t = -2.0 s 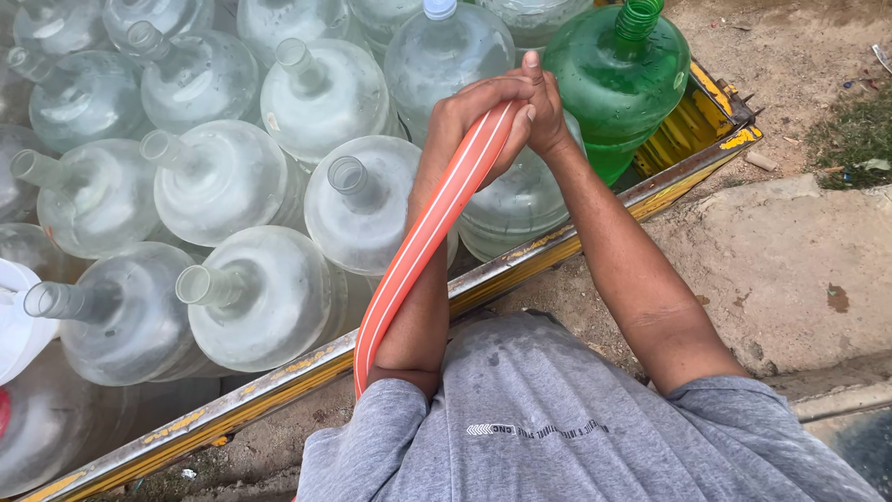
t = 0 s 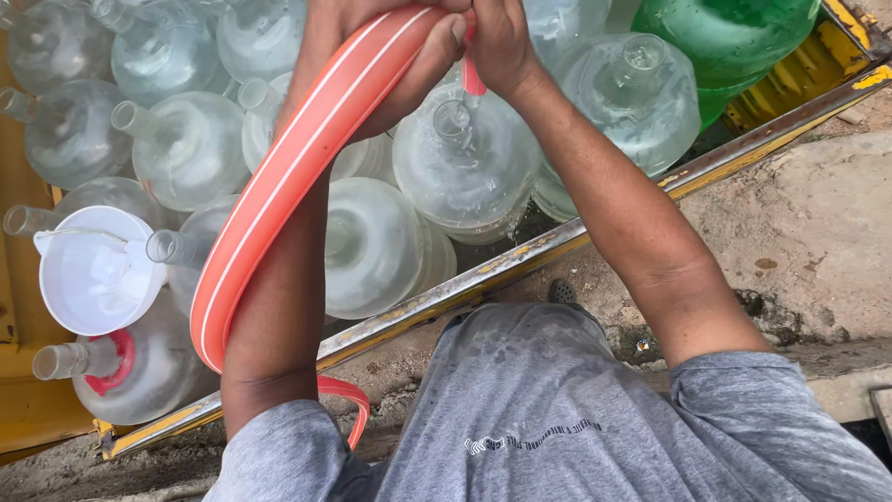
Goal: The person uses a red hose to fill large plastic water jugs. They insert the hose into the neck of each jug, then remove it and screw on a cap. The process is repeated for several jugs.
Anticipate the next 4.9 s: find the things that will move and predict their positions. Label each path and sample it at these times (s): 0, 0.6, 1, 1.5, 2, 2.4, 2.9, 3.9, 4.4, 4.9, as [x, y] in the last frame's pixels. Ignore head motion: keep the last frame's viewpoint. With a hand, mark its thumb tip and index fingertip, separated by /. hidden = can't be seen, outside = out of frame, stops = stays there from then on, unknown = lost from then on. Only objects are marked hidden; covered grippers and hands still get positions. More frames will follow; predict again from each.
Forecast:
red hose with white stripes: [286, 167] [375, 214] [444, 226] [481, 223] [385, 208] [385, 208] [385, 208] [385, 208] [388, 226] [277, 219]
pale blue jug cap: hidden hidden hidden hidden [182, 179] [491, 159] [630, 58] [629, 45] stops
left hand: [440, 43]/[445, 16] [464, 188]/[434, 145] [259, 236]/[239, 219] [159, 244]/[135, 236] [169, 189]/[151, 164] [509, 176]/[501, 125] [644, 64]/[634, 32] [520, 245]/[509, 198] [375, 291]/[409, 267] [319, 161]/[271, 108]
right hand: [459, 14]/outside [452, 76]/[453, 113] [475, 73]/[470, 112] [500, 75]/[505, 96] [331, 192]/[310, 150] [493, 189]/[504, 170] [645, 110]/[669, 93] [580, 94]/[564, 81] [409, 113]/[424, 131] [450, 39]/[430, 98]

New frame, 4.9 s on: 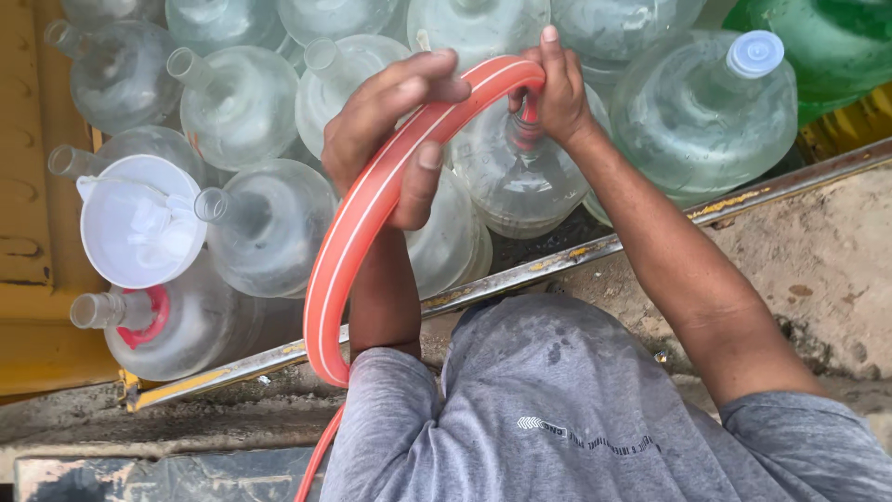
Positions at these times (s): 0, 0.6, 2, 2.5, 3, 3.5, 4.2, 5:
red hose with white stripes: [365, 209] [351, 126] [349, 158] [345, 164] [348, 165] stops
left hand: [432, 153]/[402, 91] [539, 83]/[533, 32] [538, 92]/[541, 52] [536, 92]/[539, 51] [536, 94]/[537, 52] [536, 96]/[539, 58] stops
right hand: [554, 30]/[513, 91] [548, 48]/[530, 81] [545, 74]/[537, 75] [548, 71]/[537, 72] [546, 73]/[534, 71] [548, 77]/[540, 81] stops

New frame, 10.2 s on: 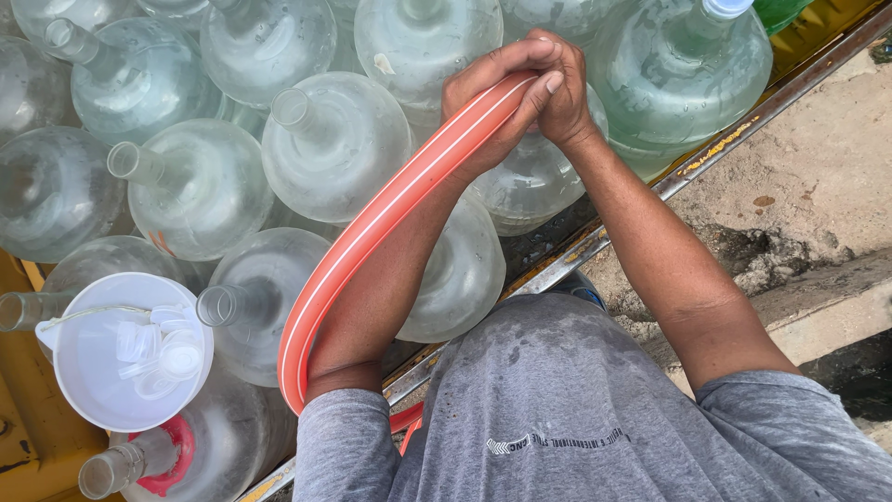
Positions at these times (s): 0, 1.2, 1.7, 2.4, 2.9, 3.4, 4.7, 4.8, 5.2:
left hand: [554, 83]/[546, 46] [556, 84]/[547, 48] [556, 84]/[547, 49] [555, 83]/[546, 48] [554, 80]/[545, 47] [555, 81]/[546, 47] [548, 87]/[530, 60] stops
right hand: [553, 73]/[528, 72] [557, 77]/[529, 72] [556, 74]/[531, 74] [554, 74]/[532, 72] [550, 58]/[530, 71] [548, 65]/[531, 69] [543, 43]/[528, 76] stops

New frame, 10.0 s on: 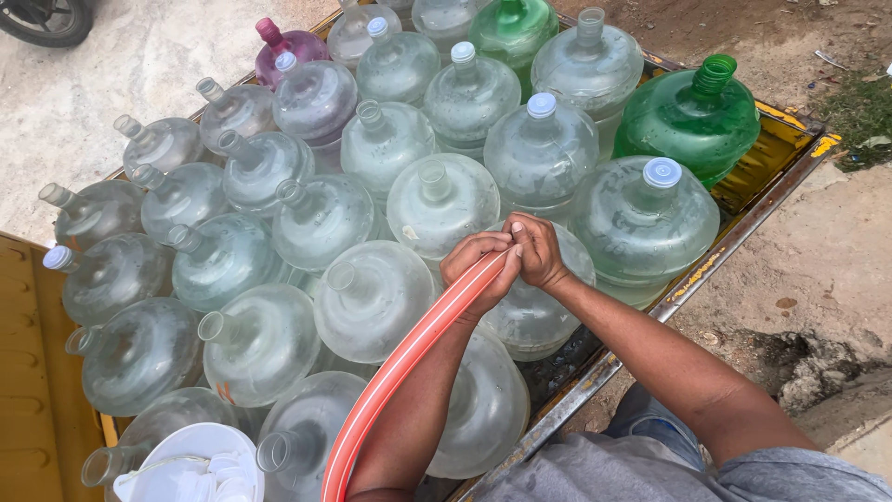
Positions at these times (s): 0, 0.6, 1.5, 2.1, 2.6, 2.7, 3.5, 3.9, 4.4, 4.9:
red hose with white stripes: [400, 363] [396, 366] [393, 371] [398, 354] [410, 341] [407, 343] stops
left hand: [519, 247]/[503, 245] [516, 246]/[502, 242] [518, 245]/[504, 243] [519, 212]/[504, 213] [517, 210]/[507, 213] [512, 216]/[502, 220] stops
right hand: [515, 223]/[511, 239] [514, 221]/[513, 236] [516, 218]/[510, 233] [520, 178]/[511, 201] [524, 185]/[509, 211] [518, 198]/[506, 220] [520, 203]/[508, 224] [518, 201]/[511, 223] [519, 202]/[504, 222] [519, 201]/[503, 219]

